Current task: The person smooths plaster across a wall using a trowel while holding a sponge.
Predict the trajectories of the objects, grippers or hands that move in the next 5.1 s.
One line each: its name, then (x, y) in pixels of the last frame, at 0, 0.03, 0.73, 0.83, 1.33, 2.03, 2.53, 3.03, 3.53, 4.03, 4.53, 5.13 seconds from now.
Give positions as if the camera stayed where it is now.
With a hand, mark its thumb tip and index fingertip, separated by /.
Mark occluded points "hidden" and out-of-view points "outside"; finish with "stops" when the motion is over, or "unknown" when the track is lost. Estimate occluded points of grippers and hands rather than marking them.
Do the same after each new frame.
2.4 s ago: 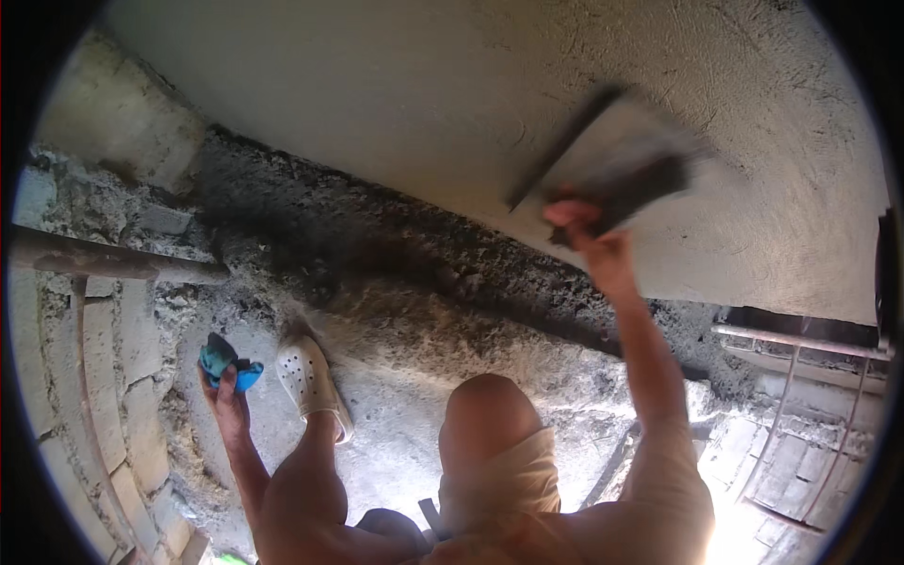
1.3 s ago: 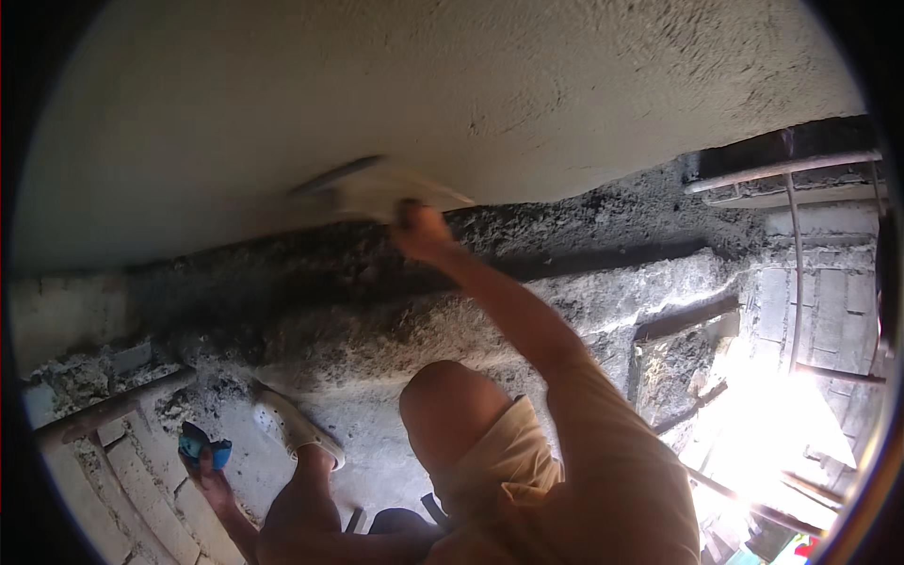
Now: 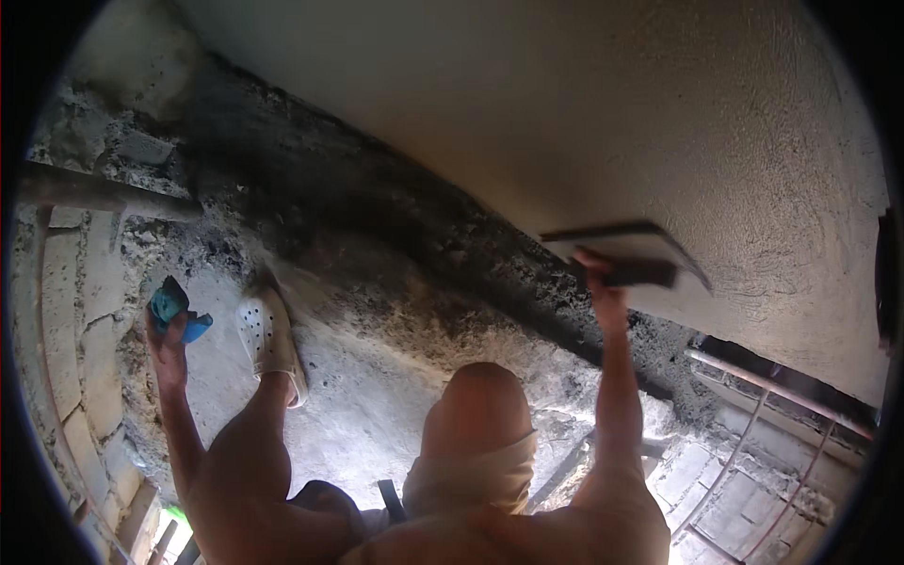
metal plastering trowel: (626, 257) (611, 242) (537, 239) (591, 275) (520, 149) (573, 178) (605, 267) (671, 296) (553, 151) (591, 244) (367, 32) (572, 80)
blue sponge: (177, 311) (177, 310) (168, 314) (167, 311) (166, 299) (174, 294) (177, 306) (184, 272) (164, 294) (174, 293) (153, 330) (158, 293)
left hand: (175, 318)/(166, 300) (174, 318)/(167, 300) (165, 324)/(155, 302) (165, 319)/(157, 295) (166, 302)/(159, 281) (170, 299)/(161, 275) (173, 306)/(169, 288) (179, 278)/(174, 258) (162, 296)/(154, 275) (172, 298)/(163, 275) (149, 341)/(140, 322) (151, 299)/(147, 281)
right hand: (596, 272)/(593, 261) (572, 262)/(568, 249) (512, 252)/(518, 258) (570, 286)/(573, 283) (505, 213)/(531, 223) (566, 238)/(579, 255) (575, 284)/(598, 291) (650, 319)/(653, 312) (551, 219)/(565, 219) (557, 258)/(557, 245) (276, 63)/(285, 48) (467, 135)/(467, 127)

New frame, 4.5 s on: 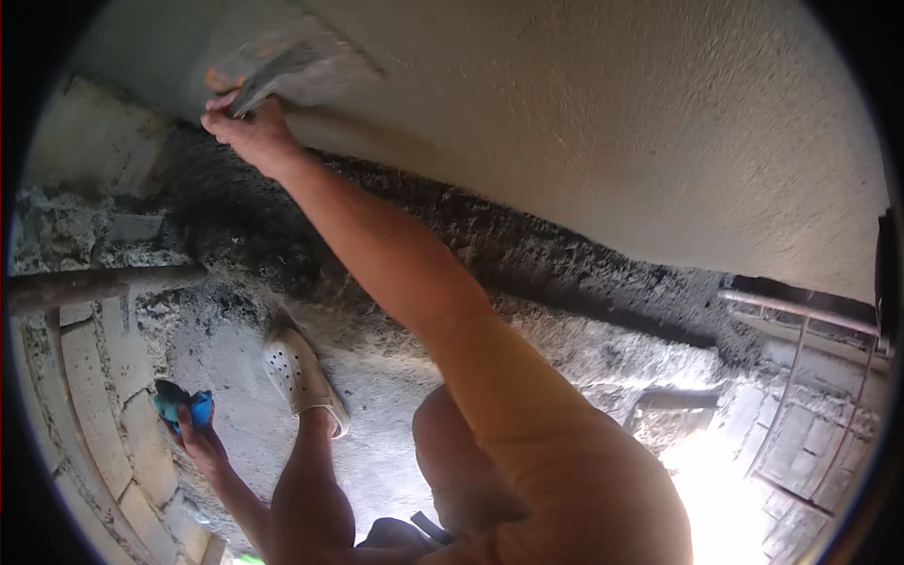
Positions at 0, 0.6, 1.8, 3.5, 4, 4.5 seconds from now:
metal plastering trowel: (290, 68) (496, 45) (433, 101) (473, 158) (776, 148) (223, 80)
blue sponge: (182, 404) (177, 369) (149, 454) (173, 481) (159, 482) (205, 525)
left hand: (180, 415)/(169, 399) (171, 377)/(164, 360) (147, 459)/(129, 436) (167, 462)/(152, 448) (158, 479)/(144, 464) (203, 517)/(183, 506)
right hand: (213, 128)/(217, 111) (399, 140)/(403, 130) (411, 173)/(427, 169) (470, 191)/(470, 196) (763, 210)/(719, 148) (202, 141)/(213, 131)

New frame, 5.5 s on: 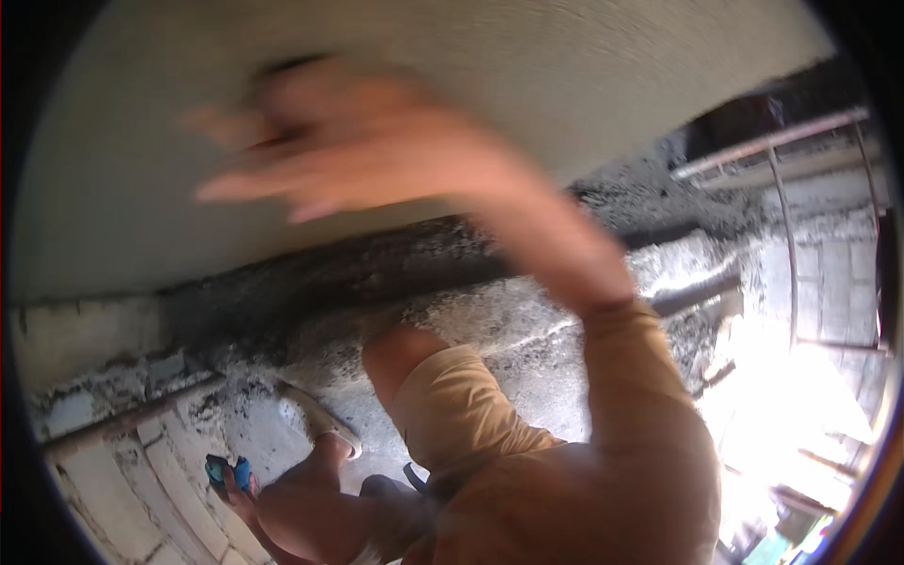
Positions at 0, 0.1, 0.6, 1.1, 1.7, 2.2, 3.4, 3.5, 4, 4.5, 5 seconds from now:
metal plastering trowel: (275, 78) (161, 114) (444, 186) (363, 17) (480, 174) (332, 41) (586, 150) (544, 165) (210, 225) (444, 179) (270, 182)
blue sponge: (227, 475) (231, 461) (236, 495) (226, 494) (251, 530) (231, 493) (247, 457) (247, 451) (243, 425) (244, 420) (251, 418)
left hand: (228, 468)/(217, 464) (228, 457)/(222, 456) (234, 483)/(228, 483) (228, 481)/(222, 481) (250, 502)/(244, 501) (239, 484)/(233, 482) (246, 456)/(238, 451) (245, 451)/(237, 446) (244, 426)/(237, 419) stops
right hand: (247, 183)/(267, 173) (168, 231)/(194, 211) (458, 220)/(465, 203) (288, 154)/(294, 125) (483, 206)/(484, 197) (282, 142)/(274, 125) (568, 194)/(558, 173) (529, 210)/(520, 190) (220, 253)/(224, 246) (439, 219)/(438, 202) (287, 217)/(284, 215)

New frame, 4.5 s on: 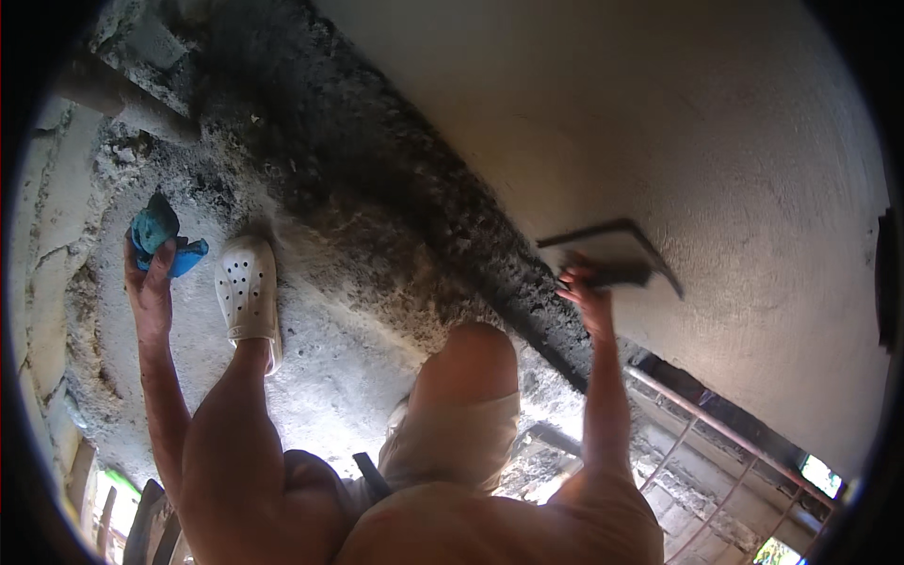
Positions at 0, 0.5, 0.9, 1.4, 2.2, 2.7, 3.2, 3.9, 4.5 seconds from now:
metal plastering trowel: (610, 260) (647, 151) (596, 245) outside (577, 170) (507, 37) (688, 274) (448, 95) (665, 272)
blue sponge: (164, 237) (174, 241) (171, 233) (154, 251) (150, 260) (155, 242) (168, 225) (161, 231) (116, 267)
left hand: (161, 247)/(154, 219) (171, 249)/(162, 221) (174, 242)/(165, 215) (158, 254)/(149, 232) (148, 265)/(137, 233) (154, 250)/(143, 217) (172, 230)/(162, 202) (157, 237)/(152, 210) (118, 272)/(108, 244)
right hand: (575, 275)/(577, 257) (597, 174)/(585, 157) (562, 257)/(563, 242) outside (523, 192)/(533, 179) (436, 46)/(446, 61) (632, 300)/(636, 279) (403, 122)/(431, 120) (622, 289)/(628, 264)

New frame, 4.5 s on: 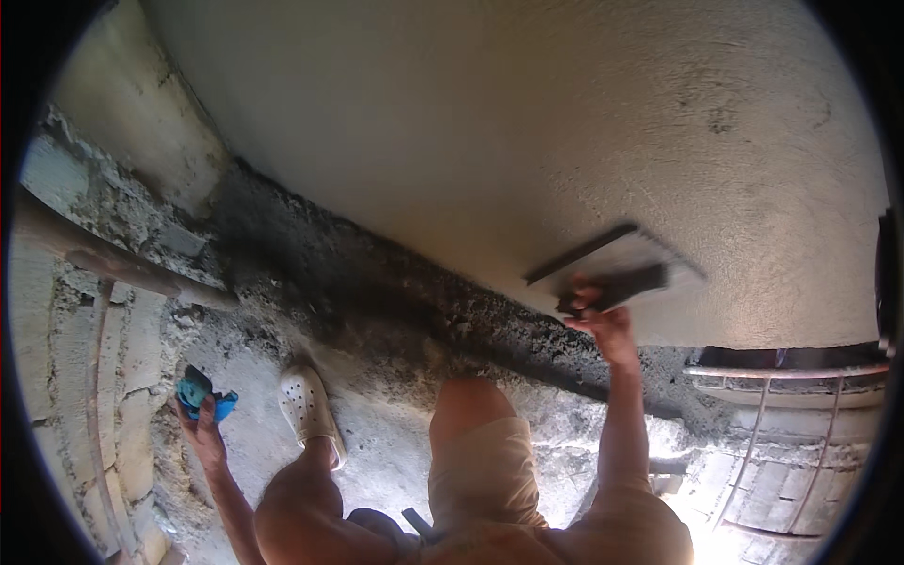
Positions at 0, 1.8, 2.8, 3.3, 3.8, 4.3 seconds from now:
metal plastering trowel: (614, 275) (272, 266) (244, 115) hidden (382, 61) (243, 25)
blue sponge: (202, 395) (339, 376) (727, 494) (731, 481) (724, 472) (727, 483)
left hand: (205, 398)/(192, 381) (277, 287)/(278, 282) (237, 129)/(237, 132) unknown
right hand: (582, 309)/(580, 286) (384, 392)/(385, 336) (697, 479)/(710, 468) (697, 486)/(713, 475) (707, 486)/(720, 470) (712, 504)/(725, 480)

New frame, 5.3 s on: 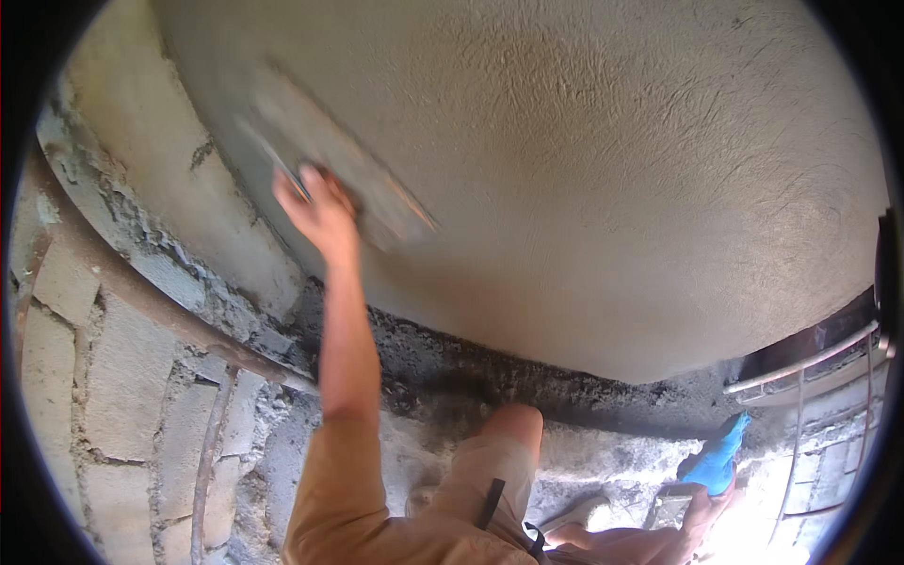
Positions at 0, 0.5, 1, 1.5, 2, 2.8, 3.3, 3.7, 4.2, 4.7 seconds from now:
metal plastering trowel: (336, 158) (344, 181) (403, 83) (524, 31) (521, 142) (453, 174) (481, 201) (621, 242) (313, 67) (729, 112)
blue sponge: (713, 458) (690, 452) (688, 440) (699, 443) (689, 459) (718, 480) (715, 456) (699, 456) (684, 478) (685, 465)
left hand: (330, 168)/(303, 163) (342, 189)/(320, 180) (401, 125)/(370, 106) (509, 95)/(495, 64) (487, 189)/(474, 150) (450, 209)/(437, 187) (483, 225)/(470, 203) (611, 284)/(606, 242) (299, 70)/(301, 80) (772, 138)/(751, 75)
right hand: (700, 476)/(718, 454) (675, 472)/(693, 458) (670, 463)/(688, 452) (678, 466)/(695, 455) (666, 476)/(685, 463) (697, 498)/(722, 472) (702, 472)/(716, 455) (686, 476)/(702, 456) (667, 494)/(685, 474) (669, 486)/(688, 465)

